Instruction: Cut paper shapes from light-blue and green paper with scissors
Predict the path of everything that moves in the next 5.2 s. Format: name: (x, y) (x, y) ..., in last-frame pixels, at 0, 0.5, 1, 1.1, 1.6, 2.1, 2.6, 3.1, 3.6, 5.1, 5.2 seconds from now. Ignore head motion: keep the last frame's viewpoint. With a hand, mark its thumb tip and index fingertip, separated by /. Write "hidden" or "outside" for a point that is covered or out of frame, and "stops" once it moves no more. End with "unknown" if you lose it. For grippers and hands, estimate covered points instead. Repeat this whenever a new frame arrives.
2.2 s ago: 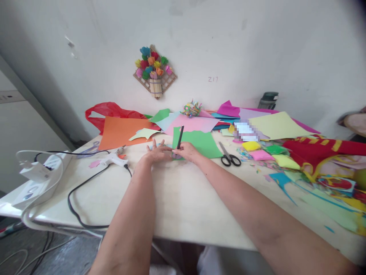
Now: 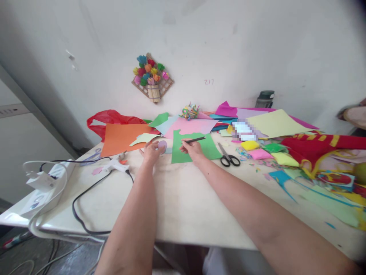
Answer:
black pen: (194, 140) (190, 144) (187, 149) (186, 150) (183, 152) (181, 152) (181, 152) (181, 152) (192, 144) hidden hidden
small lilac paper circle: (162, 145) (158, 145) (158, 147) (158, 147) (160, 149) (162, 151) hidden hidden hidden (160, 153) (160, 153)
left hand: (163, 147)/(163, 149) (160, 147)/(158, 149) (156, 146)/(156, 150) (157, 146)/(155, 150) (158, 144)/(153, 140) (165, 152)/(156, 143) (169, 151)/(168, 145) (167, 149)/(167, 145) (178, 150)/(171, 152) unknown
right hand: (183, 142)/(181, 141) (187, 146)/(183, 138) (183, 150)/(181, 138) (183, 151)/(181, 138) (184, 152)/(181, 138) (178, 151)/(182, 140) (178, 152)/(181, 141) (181, 150)/(183, 140) (195, 136)/(190, 135) (226, 156)/(222, 151) (227, 158)/(223, 154)

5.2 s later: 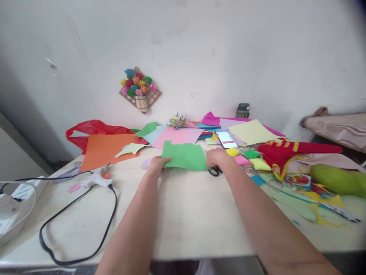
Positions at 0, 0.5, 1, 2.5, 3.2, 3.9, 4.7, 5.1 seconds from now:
green paper sheet: (184, 156) (171, 150) (166, 148) (155, 147) stops
black-handled scissors: (213, 168) (209, 163) (201, 155) (181, 163) (180, 163) stops
left hand: (172, 157)/(169, 158) (163, 153)/(161, 152) (159, 152)/(157, 147) (156, 151)/(155, 147) (158, 150)/(156, 145) stops
right hand: (212, 166)/(208, 162) (211, 163)/(207, 157) (202, 154)/(202, 151) (177, 159)/(179, 167) (174, 160)/(176, 168) (171, 158)/(175, 164) (170, 161)/(176, 164) (170, 162)/(177, 164)

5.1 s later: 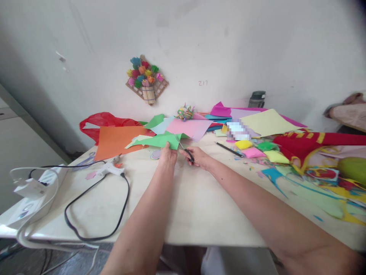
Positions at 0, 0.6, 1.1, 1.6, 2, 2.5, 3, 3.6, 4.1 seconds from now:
green paper sheet: (162, 141) (162, 140) (164, 138) (168, 138) (169, 138) (170, 138) (171, 138) (175, 139) (176, 139)

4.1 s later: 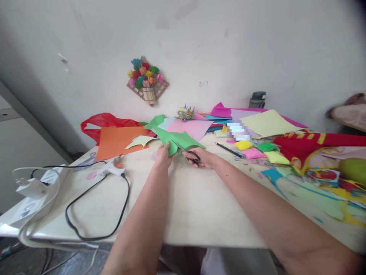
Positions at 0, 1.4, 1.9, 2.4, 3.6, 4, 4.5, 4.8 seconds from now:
green paper sheet: (176, 140) (175, 139) (175, 139) (178, 140) (180, 142) (175, 142) (180, 141) (185, 143)
right hand: (183, 153)/(186, 158) (183, 150)/(185, 156) (183, 150)/(184, 156) (183, 151)/(186, 157) (183, 156)/(188, 160) (181, 161)/(187, 152) (187, 155)/(187, 158) (189, 152)/(189, 160)

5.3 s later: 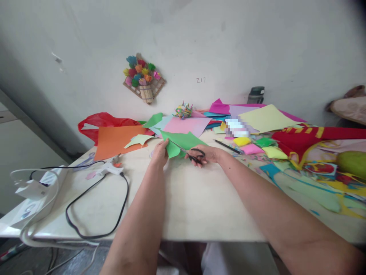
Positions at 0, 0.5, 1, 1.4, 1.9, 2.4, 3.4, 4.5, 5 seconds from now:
green paper sheet: (182, 141) (182, 141) (183, 139) (182, 138) (184, 140) (185, 141) (190, 137) (191, 132) (192, 140)
right hand: (186, 151)/(186, 159) (187, 152)/(186, 159) (185, 153)/(186, 159) (185, 153)/(186, 159) (185, 153)/(185, 159) (186, 154)/(186, 159) (186, 159)/(187, 162) (186, 161)/(187, 163) (185, 152)/(186, 151)

